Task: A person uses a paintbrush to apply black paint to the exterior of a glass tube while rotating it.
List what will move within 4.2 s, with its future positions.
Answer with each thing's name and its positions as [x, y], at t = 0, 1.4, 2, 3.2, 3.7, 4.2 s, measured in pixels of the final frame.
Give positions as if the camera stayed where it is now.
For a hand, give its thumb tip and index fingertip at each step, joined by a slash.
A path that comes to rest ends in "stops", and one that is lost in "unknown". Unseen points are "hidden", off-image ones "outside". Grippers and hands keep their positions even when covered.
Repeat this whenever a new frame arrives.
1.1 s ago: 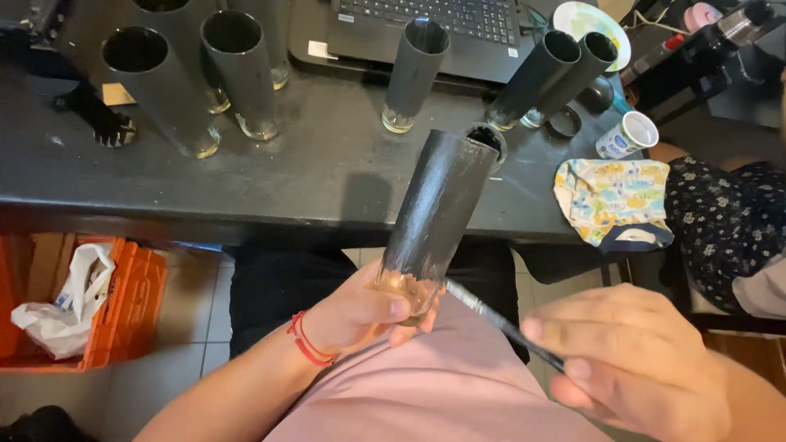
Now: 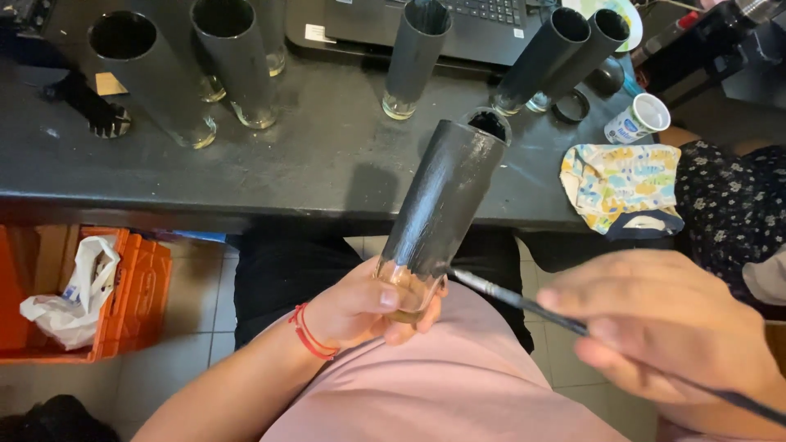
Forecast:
black-painted glass tube: [440, 216] [437, 226] [436, 249] [448, 263] [454, 264] [458, 272]
black-handled paintbrush: [583, 328] [612, 295] [638, 258] [689, 240] [666, 270] [693, 281]
left hand: [402, 301]/[441, 296] [387, 297]/[441, 310] [375, 313]/[440, 322] [406, 337]/[447, 339] [426, 347]/[452, 334] [431, 362]/[421, 362]
right hand: [582, 341]/[544, 302] [620, 308]/[638, 286] [644, 264]/[671, 249] [722, 250]/[716, 243] [671, 285]/[687, 269] [712, 305]/[741, 288]

